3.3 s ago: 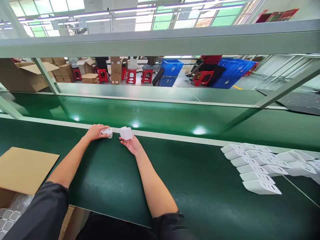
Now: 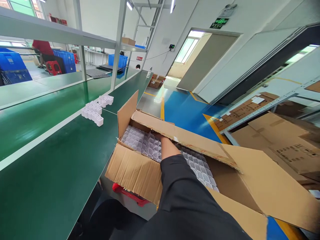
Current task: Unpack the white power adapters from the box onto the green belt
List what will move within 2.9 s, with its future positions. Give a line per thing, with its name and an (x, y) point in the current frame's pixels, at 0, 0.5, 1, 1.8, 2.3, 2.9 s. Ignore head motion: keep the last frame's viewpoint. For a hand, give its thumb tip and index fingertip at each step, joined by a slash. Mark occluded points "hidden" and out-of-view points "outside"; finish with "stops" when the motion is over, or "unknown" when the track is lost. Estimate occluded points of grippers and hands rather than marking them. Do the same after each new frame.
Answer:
row of white power adapters: hidden hidden (84, 175) outside outside outside
white power adapter: hidden hidden (110, 168) outside outside outside

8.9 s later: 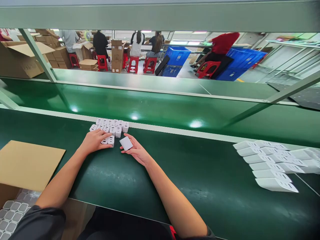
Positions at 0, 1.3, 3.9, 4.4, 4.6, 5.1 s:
white power adapter: (126, 143) (118, 139) hidden hidden hidden hidden
right hand: (126, 151)/(124, 135) (119, 152)/(115, 147) unknown

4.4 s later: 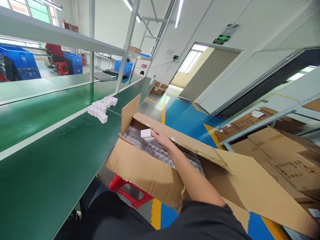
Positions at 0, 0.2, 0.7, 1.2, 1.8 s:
row of white power adapters: (147, 135) (144, 144) outside outside outside
white power adapter: hidden (156, 146) (12, 196) outside outside
right hand: (149, 131)/(148, 133) (146, 139)/(136, 131) (0, 202)/outside outside outside

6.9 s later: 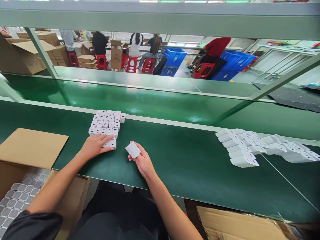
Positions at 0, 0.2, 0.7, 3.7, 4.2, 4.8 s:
row of white power adapters: (109, 143) (104, 142) (102, 141) hidden hidden (100, 139)
white power adapter: (133, 150) (130, 152) (122, 141) hidden hidden (114, 140)
row of white power adapters: hidden hidden hidden hidden outside (146, 165)
left hand: (113, 148)/(112, 137) (108, 146)/(108, 136) (104, 146)/(102, 133) unknown
right hand: (132, 150)/(131, 143) (129, 157)/(126, 142) (117, 146)/(119, 135) unknown

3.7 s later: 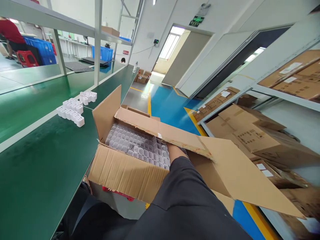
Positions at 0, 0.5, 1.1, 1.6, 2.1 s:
row of white power adapters: hidden (136, 144) outside hidden hidden

